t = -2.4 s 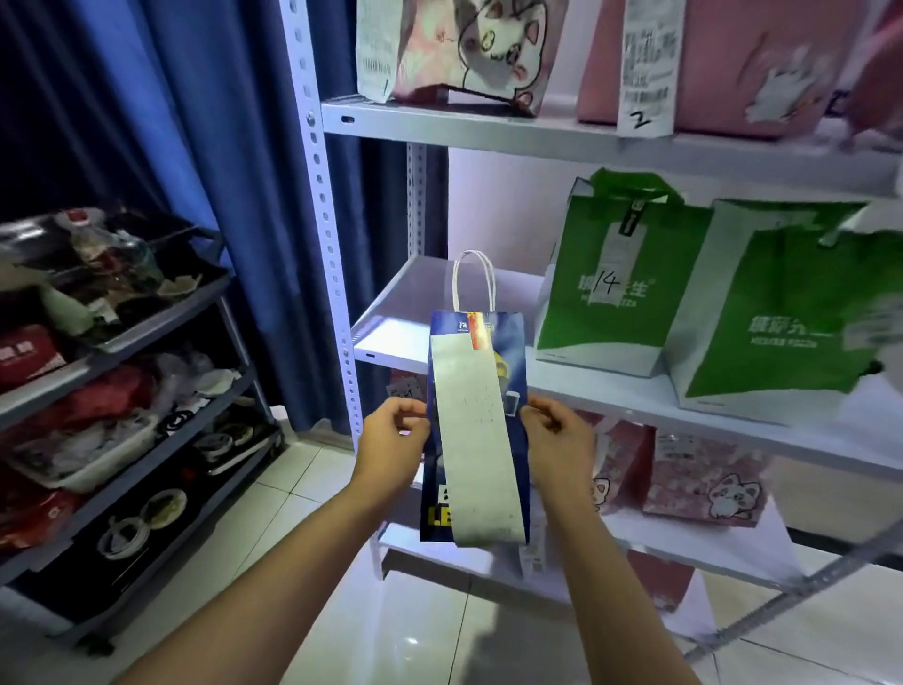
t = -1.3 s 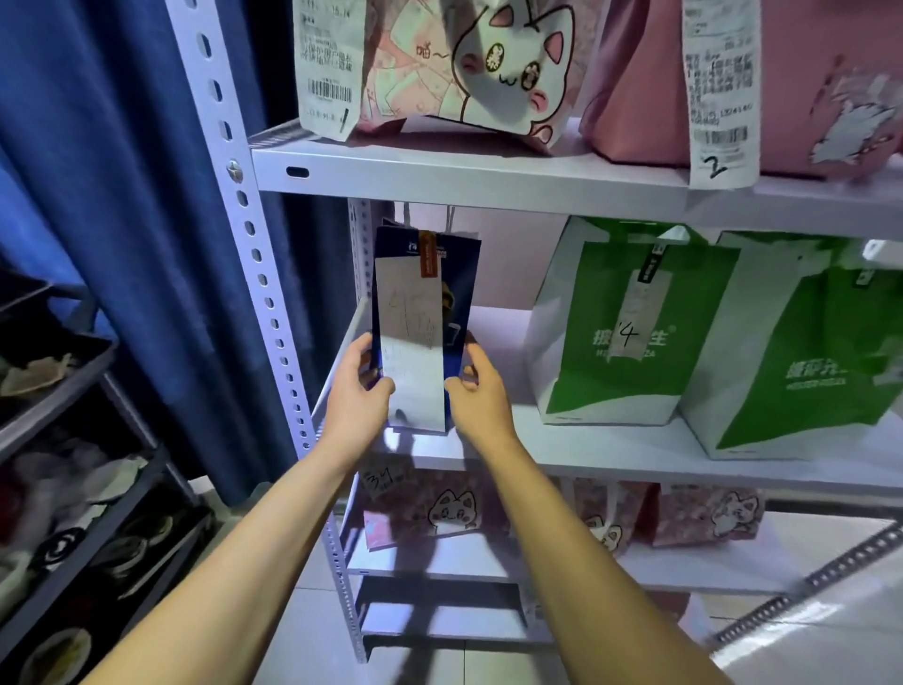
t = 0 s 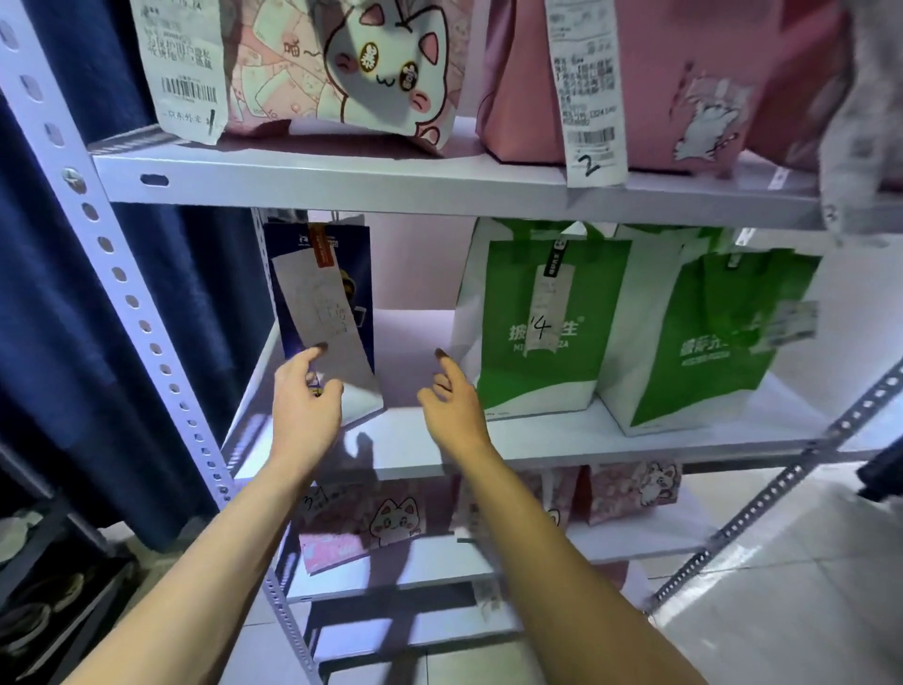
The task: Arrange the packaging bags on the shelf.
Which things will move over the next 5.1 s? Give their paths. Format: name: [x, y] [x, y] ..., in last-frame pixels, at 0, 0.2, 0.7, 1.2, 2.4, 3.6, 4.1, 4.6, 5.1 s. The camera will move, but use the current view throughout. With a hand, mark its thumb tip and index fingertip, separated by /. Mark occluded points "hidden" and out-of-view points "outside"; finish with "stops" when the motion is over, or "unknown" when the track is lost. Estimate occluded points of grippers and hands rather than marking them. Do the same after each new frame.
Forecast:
green Mister Pizza bag marked 14: [543, 322] [543, 322] [540, 323] [522, 321] stops
green Mister Pizza bag with barcode tag: [705, 336] [705, 336] [705, 336] [705, 336] [724, 345] [736, 556] [613, 669] outside outside
left hand: [329, 385]/[326, 347] [339, 394]/[324, 359] [485, 397]/[469, 364] [511, 387]/[485, 359] [662, 389]/[655, 376] [622, 570]/[634, 576] outside/[539, 666] outside outside
right hand: [424, 392]/[439, 351] [474, 410]/[488, 375] [586, 390]/[622, 364] [578, 407]/[587, 370] [773, 388]/[759, 373] [837, 596]/[815, 588] outside outside [489, 579]/[472, 577]

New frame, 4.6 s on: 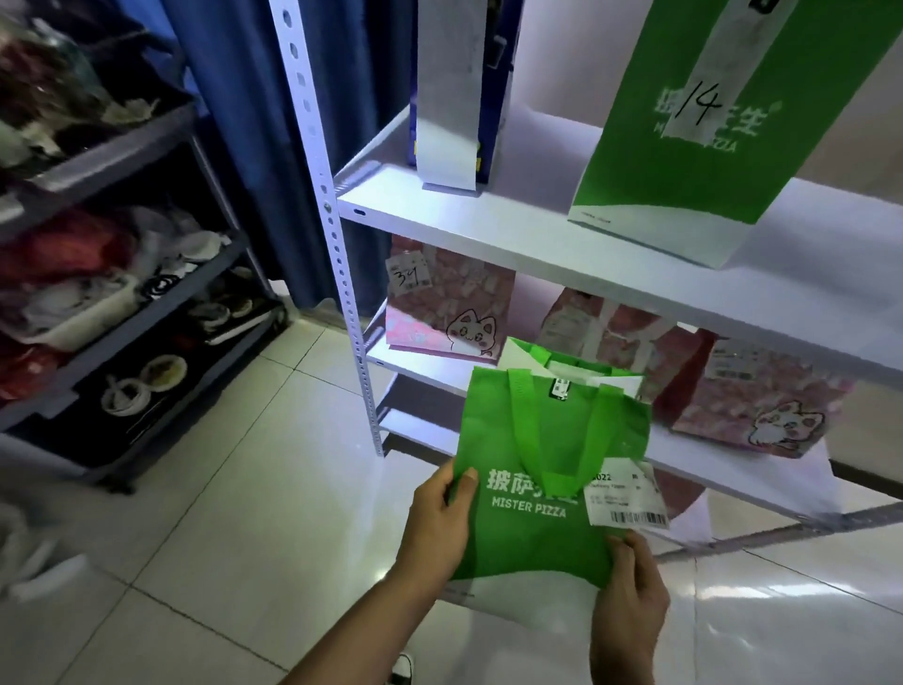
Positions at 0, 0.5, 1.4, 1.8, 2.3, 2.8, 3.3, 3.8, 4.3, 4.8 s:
green Mister Pizza bag with barcode tag: [539, 494] [426, 452] [368, 442] [351, 461] [335, 487] hidden hidden hidden [445, 320] [445, 320]
pink cat bag marked 39: [449, 304] [449, 304] [454, 300] [446, 343] [501, 428] hidden hidden hidden [507, 465] [552, 463]
left hand: [472, 471]/[492, 471] [374, 456]/[389, 450] [324, 452]/[336, 443] [304, 471]/[318, 463] [285, 493]/[296, 484] unknown
right hand: [615, 538]/[600, 529] [537, 396]/[521, 388] [496, 320]/[495, 323] [487, 370]/[480, 369] [560, 476]/[553, 465] unknown

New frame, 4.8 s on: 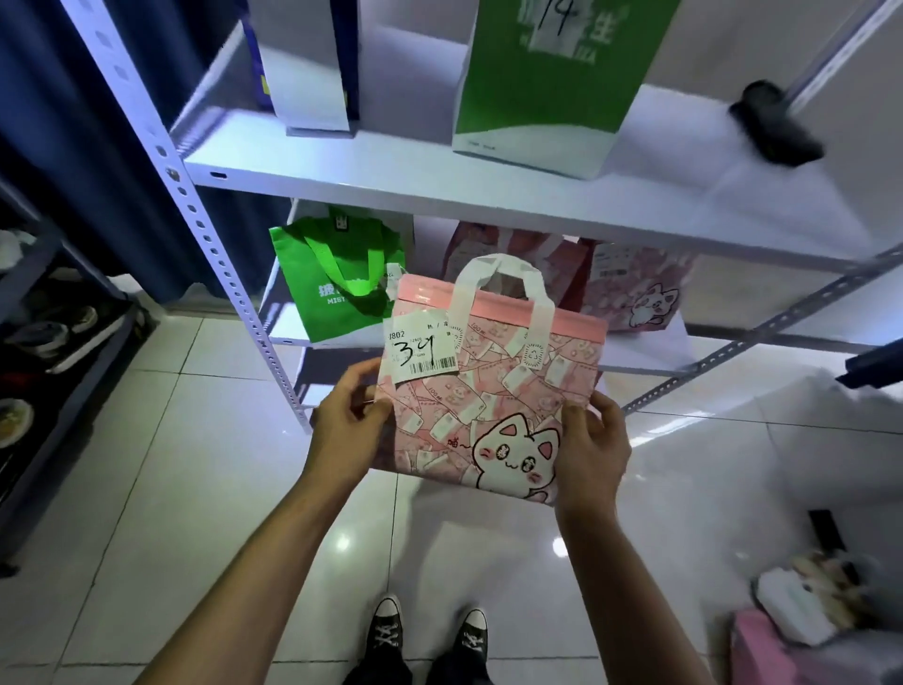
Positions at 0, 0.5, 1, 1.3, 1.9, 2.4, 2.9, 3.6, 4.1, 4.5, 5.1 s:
pink cat bag marked 39: [488, 393] [648, 320] [777, 195] [738, 165] [713, 131] [721, 125] [733, 125] [733, 125] [733, 125] [733, 125] hidden
left hand: [383, 398]/[393, 361] [563, 312]/[591, 254] [764, 148]/[795, 71] [736, 154]/[746, 87] [732, 162]/[727, 87] [701, 161]/[693, 99] [673, 137]/[636, 102] [594, 262]/[618, 238] [501, 333]/[524, 316] [456, 351]/[470, 337] [450, 352]/[458, 336]
right hand: [574, 400]/[573, 394] [862, 357]/[888, 336] outside outside [846, 157]/[877, 127] [843, 167]/[882, 145] [787, 187]/[830, 150] [730, 262]/[741, 236] [619, 337]/[625, 314] [564, 355]/[567, 340] [530, 347]/[532, 337]

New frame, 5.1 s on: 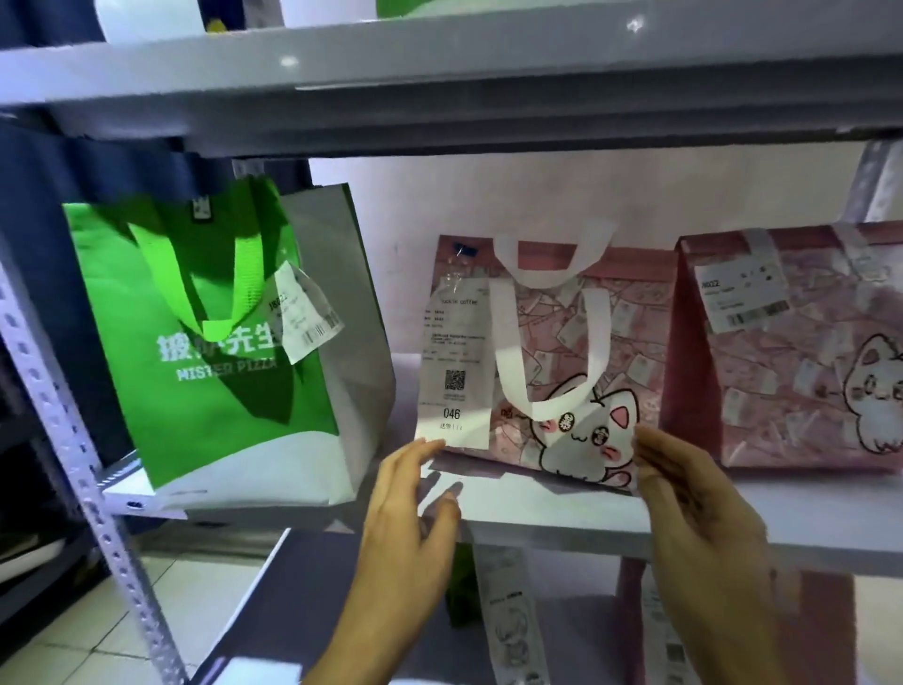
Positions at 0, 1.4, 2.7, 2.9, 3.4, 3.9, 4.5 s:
green Mister Pizza bag with barcode tag: [226, 350] [180, 439] [316, 631] [328, 629] [327, 597] [302, 610] [302, 610]
left hand: [442, 495]/[451, 445] outside/[34, 515] [227, 678]/[252, 659] [241, 678]/[253, 667] [261, 680]/[257, 648] [299, 645]/[317, 626] [379, 467]/[389, 421]
right hand: [632, 469]/[627, 431] [266, 474]/[244, 490] [378, 636]/[365, 641] [380, 661]/[382, 668] [382, 679]/[384, 674] [359, 625]/[348, 609] [570, 490]/[569, 453]

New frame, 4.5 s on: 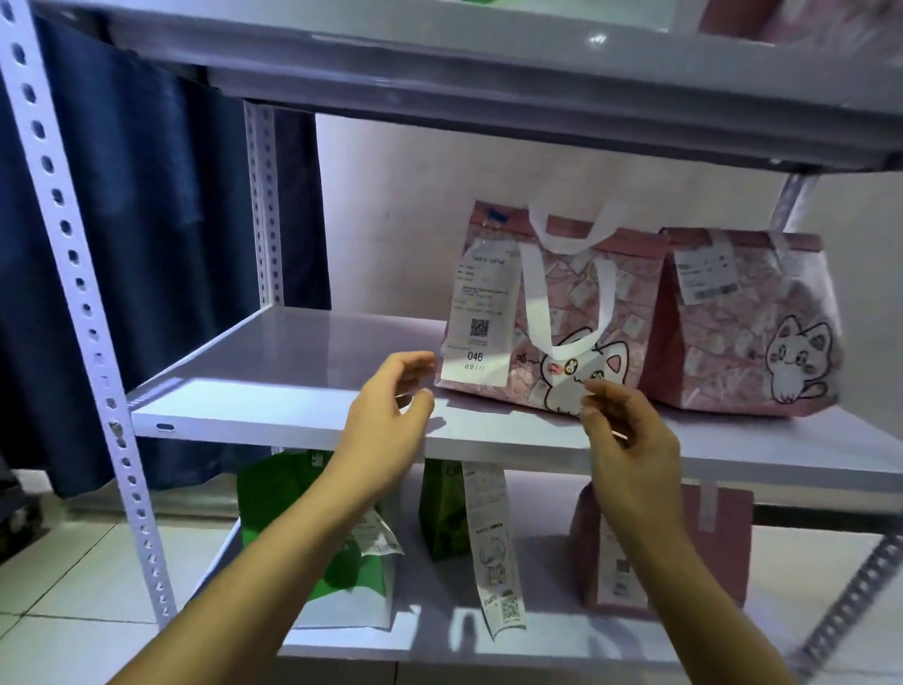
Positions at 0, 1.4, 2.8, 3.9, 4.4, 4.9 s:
pink cat bag with receipt 046: [553, 314] [321, 290] [296, 289] stops
slim green paper bag with long receipt: [466, 516] [466, 516] [466, 516] [476, 498] [502, 524] [527, 644]
left hand: [428, 388]/[436, 351] [232, 378]/[229, 344] [382, 529]/[376, 475] [467, 522]/[478, 500] [460, 549]/[468, 549] [493, 638]/[493, 647]
right hand: [587, 408]/[588, 379] [363, 402]/[386, 353] [433, 516]/[422, 467] [511, 487]/[499, 473] [542, 526]/[525, 526] [572, 614]/[557, 600]

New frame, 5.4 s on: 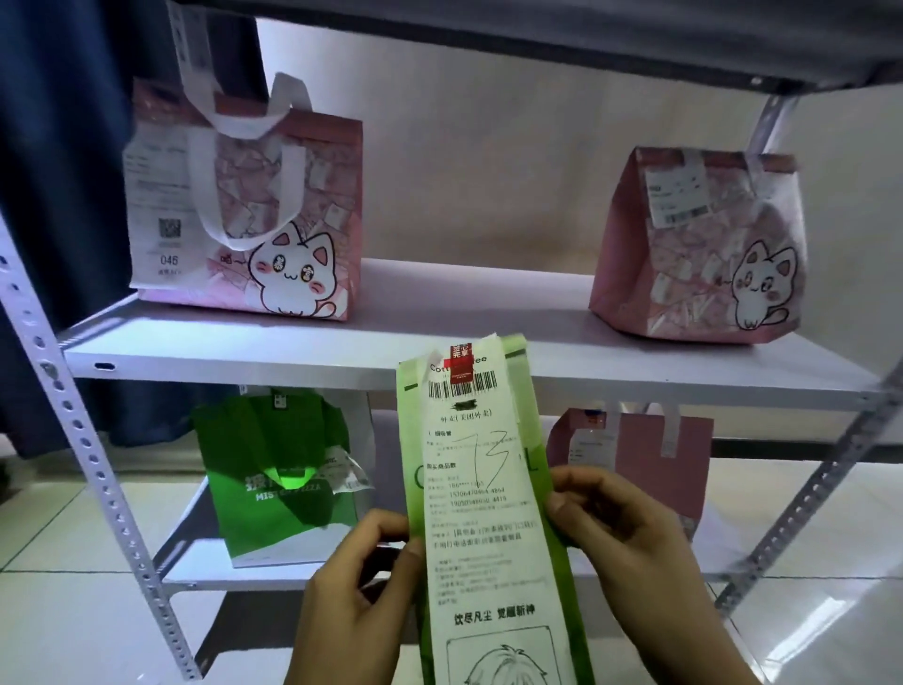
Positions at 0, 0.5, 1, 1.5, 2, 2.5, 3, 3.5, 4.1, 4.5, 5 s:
slim green paper bag with long receipt: [483, 523] [499, 335] [506, 240] [515, 249] [501, 240] [488, 227] [487, 221] [507, 228] stops
left hand: [422, 547]/[426, 546] [427, 285]/[443, 284] [515, 248]/[489, 208] [495, 307]/[479, 279] [463, 312]/[470, 294] [455, 286]/[473, 305] [453, 287]/[476, 306] [461, 395]/[468, 366] [418, 514]/[429, 485] [459, 582]/[473, 560] [499, 614]/[511, 592]
right hand: [551, 503]/[539, 492] [550, 255]/[548, 230] [556, 207]/[557, 180] [565, 321]/[548, 304] [558, 308]/[548, 303] [543, 287]/[519, 293] [553, 294]/[532, 287] [554, 337]/[542, 320] [492, 491]/[478, 475] [497, 525]/[488, 518] [526, 559]/[514, 555]

